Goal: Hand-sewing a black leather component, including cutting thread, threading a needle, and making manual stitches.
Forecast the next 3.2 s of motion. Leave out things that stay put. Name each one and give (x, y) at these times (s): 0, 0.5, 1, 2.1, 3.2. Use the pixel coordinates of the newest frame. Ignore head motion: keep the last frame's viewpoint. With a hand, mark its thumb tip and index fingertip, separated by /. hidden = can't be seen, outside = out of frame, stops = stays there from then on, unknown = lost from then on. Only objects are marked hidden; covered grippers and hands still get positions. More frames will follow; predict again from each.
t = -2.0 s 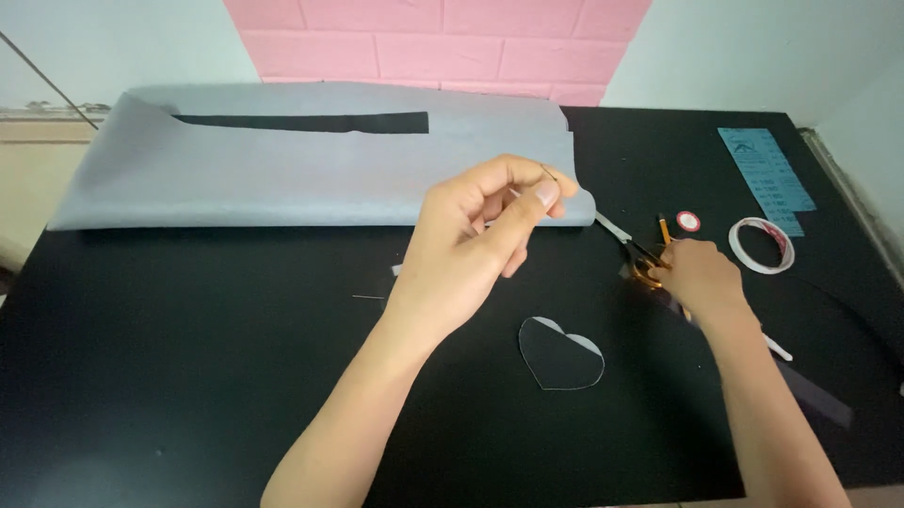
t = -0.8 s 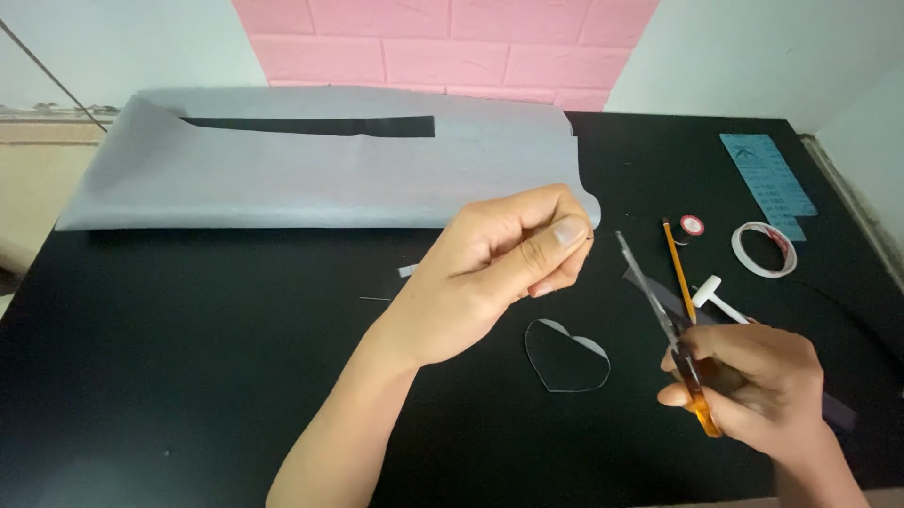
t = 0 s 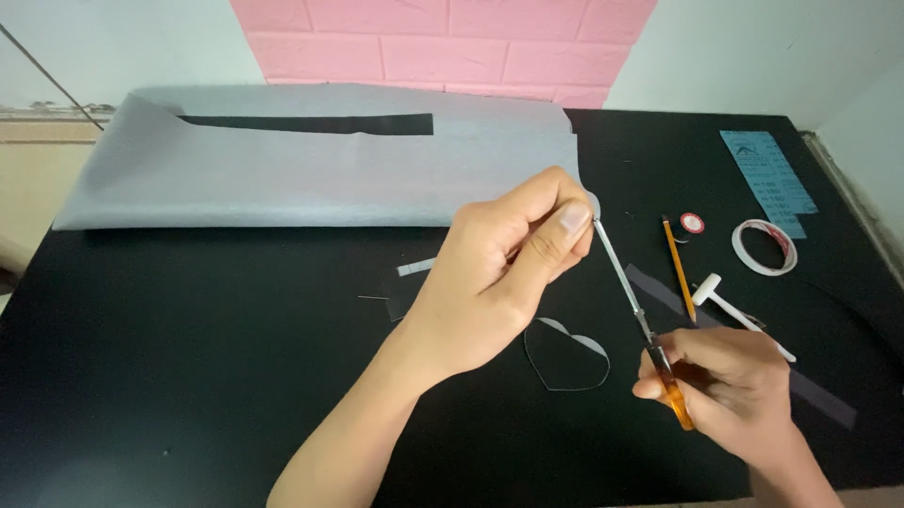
orange-handled scissors: (648, 336) (639, 332) (648, 340) (678, 254) (669, 302)
left hand: (579, 211)/(573, 258) (580, 206)/(576, 251) (584, 207)/(581, 251) (520, 175)/(531, 199) unknown
right hand: (630, 381)/(651, 391) (644, 382)/(636, 393) (648, 399)/(649, 411) (664, 307)/(642, 324) (430, 291)/(428, 287)

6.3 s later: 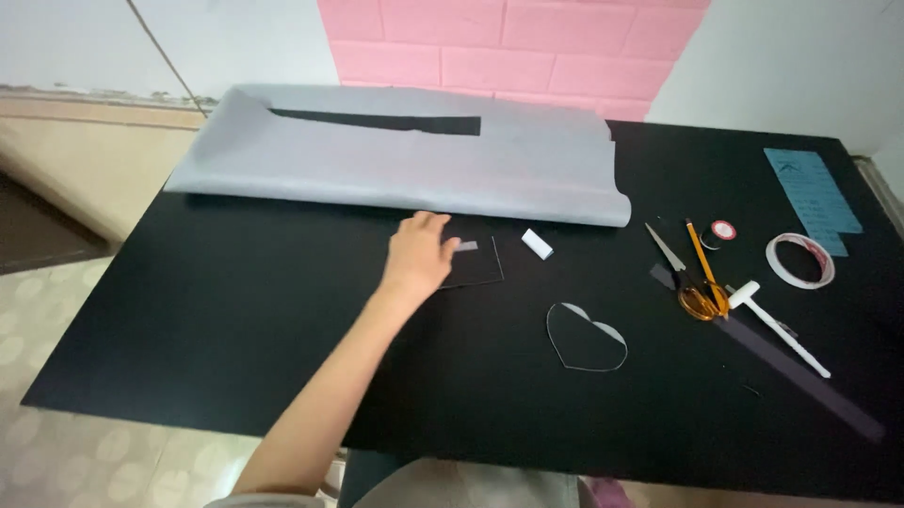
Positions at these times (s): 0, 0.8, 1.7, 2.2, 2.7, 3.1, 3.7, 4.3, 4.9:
black leather piece with gray strip: (466, 262) (481, 274) (505, 247) (557, 187) (555, 148) (563, 130) (550, 128) (551, 116) (556, 118)
sewing needle: hidden hidden hidden (597, 139) (553, 148) (548, 143) (555, 142) (596, 138) (595, 175)
left hand: (454, 239)/(446, 217) (490, 260)/(470, 231) (517, 220)/(506, 220) (534, 139)/(547, 141) (515, 128)/(502, 146) (508, 131)/(512, 118) (520, 135)/(519, 116) (537, 149)/(541, 132) (543, 157)/(546, 142)
right hand: (897, 325)/(898, 325) (540, 209)/(544, 218) (510, 199)/(516, 205) (608, 168)/(614, 166) (578, 154)/(575, 161) (575, 150)/(567, 154) (575, 153)/(567, 155) (624, 149)/(621, 147) (622, 174)/(624, 174)

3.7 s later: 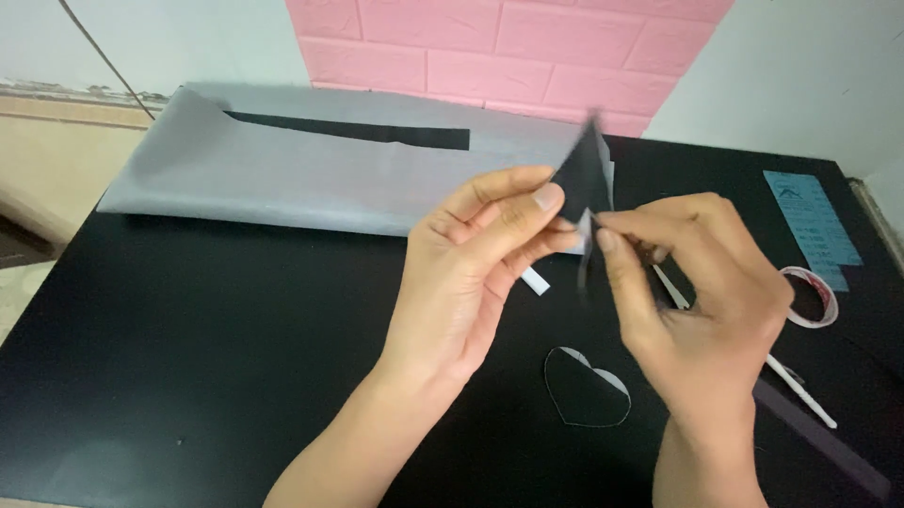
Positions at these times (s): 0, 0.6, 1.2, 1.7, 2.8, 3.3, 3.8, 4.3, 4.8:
black leather piece with gray strip: (589, 198) (602, 196) (610, 201) (611, 205) (597, 214) (607, 229) (602, 225) (596, 220) (596, 216)
sewing needle: (596, 217) (651, 217) (652, 269) (661, 258) (687, 262) (670, 269) (656, 270) (638, 269) (639, 280)
left hand: (551, 207)/(549, 178) (583, 239)/(587, 217) (592, 254)/(595, 233) (598, 255)/(597, 229) (621, 267)/(590, 267) (620, 267)/(599, 251) (620, 272)/(597, 262) (603, 277)/(591, 252) (611, 279)/(590, 265)
right hand: (612, 220)/(604, 226) (677, 222)/(677, 223) (679, 259)/(680, 259) (685, 256)/(692, 251) (706, 259)/(723, 254) (701, 255)/(697, 258) (682, 259)/(684, 262) (677, 249)/(660, 264) (678, 247)/(664, 272)

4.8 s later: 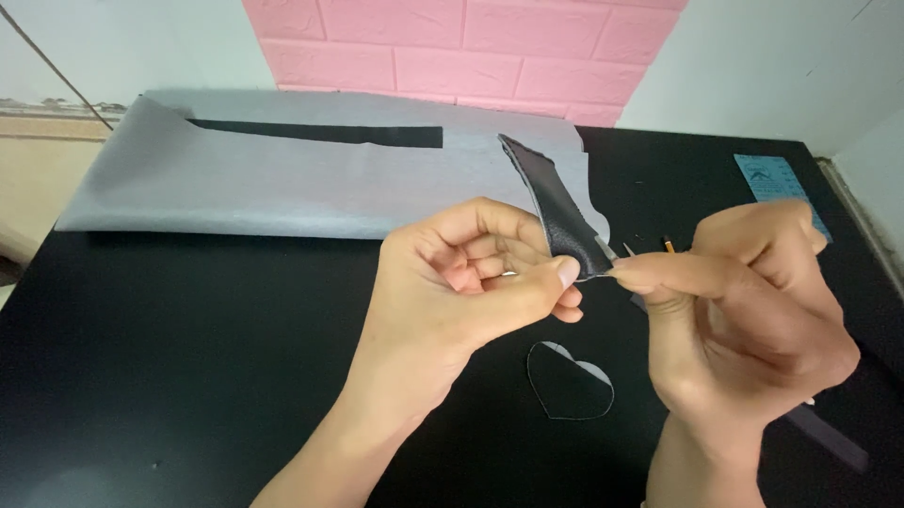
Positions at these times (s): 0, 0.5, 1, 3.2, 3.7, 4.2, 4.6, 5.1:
black leather piece with gray strip: (558, 212) (570, 207) (563, 216) (392, 176) (238, 183) (49, 168) (522, 304) (548, 303)
left hand: (573, 277)/(551, 263) (582, 290)/(558, 273) (580, 290)/(556, 267) (354, 182)/(371, 174) (199, 187)/(211, 185) (51, 201)/(62, 179) (478, 255)/(488, 226) (537, 272)/(555, 252)
right hand: (641, 239)/(628, 265) (635, 253)/(635, 271) (628, 274)/(639, 272) unknown

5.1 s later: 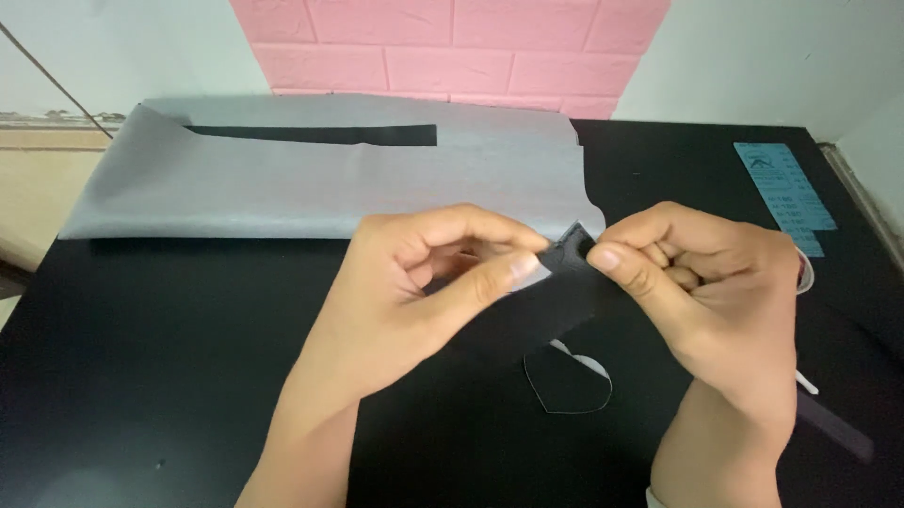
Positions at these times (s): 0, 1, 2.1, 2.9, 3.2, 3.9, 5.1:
black leather piece with gray strip: (544, 296) (540, 268) (419, 185) (372, 156) (454, 266) (517, 298) (452, 253)
sewing needle: hidden hidden hidden hidden hidden (543, 307) (604, 255)
black thread: hidden hidden hidden hidden (889, 157) (531, 288) hidden
left hand: (530, 266)/(548, 246) (530, 233)/(536, 227) (368, 142)/(371, 144) (346, 141)/(339, 130) (455, 211)/(465, 208) (488, 239)/(502, 267) (557, 263)/(526, 283)
right hand: (596, 244)/(600, 268) (581, 220)/(596, 232) (556, 342)/(571, 363) (719, 290)/(735, 319) (875, 164)/(884, 115) (548, 302)/(556, 293) (613, 262)/(619, 239)

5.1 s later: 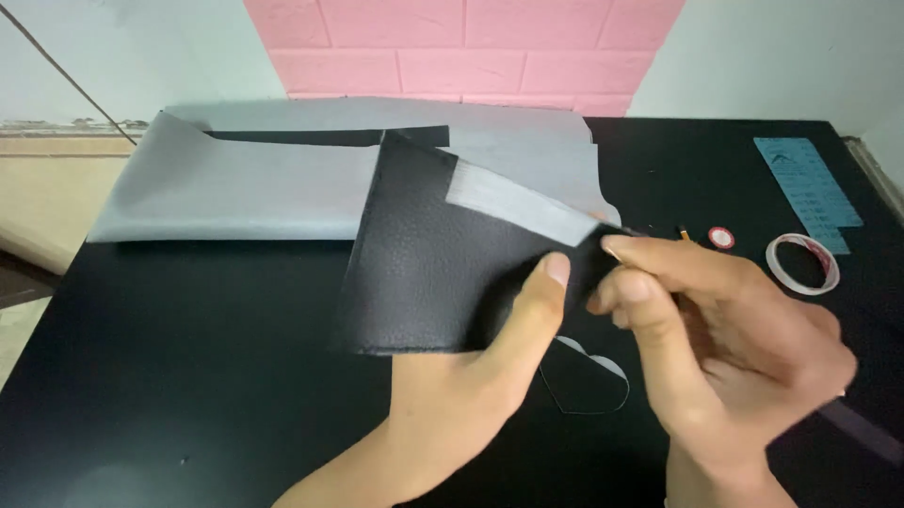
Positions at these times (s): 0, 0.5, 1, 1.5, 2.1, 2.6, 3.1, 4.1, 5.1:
black leather piece with gray strip: (459, 254) (437, 284) (439, 287) (444, 303) (582, 391) (446, 219) (449, 222) (484, 216) (359, 161)
sewing needle: (613, 254) (611, 268) (613, 266) (614, 264) (599, 253) (586, 243) (586, 231) hidden hidden
left hand: (564, 262)/(533, 283) (565, 300)/(549, 271) (587, 276)/(519, 279) (585, 275)/(548, 275) (593, 310)/(607, 268) (563, 232)/(534, 204) (565, 239)/(536, 213) (587, 256)/(570, 192) (449, 206)/(438, 195)
right hand: (622, 261)/(628, 238) (622, 270)/(649, 259) (630, 265)/(645, 260) (630, 266)/(645, 267) (644, 259)/(643, 276) (581, 274)/(596, 251) (610, 241)/(615, 261) (639, 244)/(629, 257) unknown

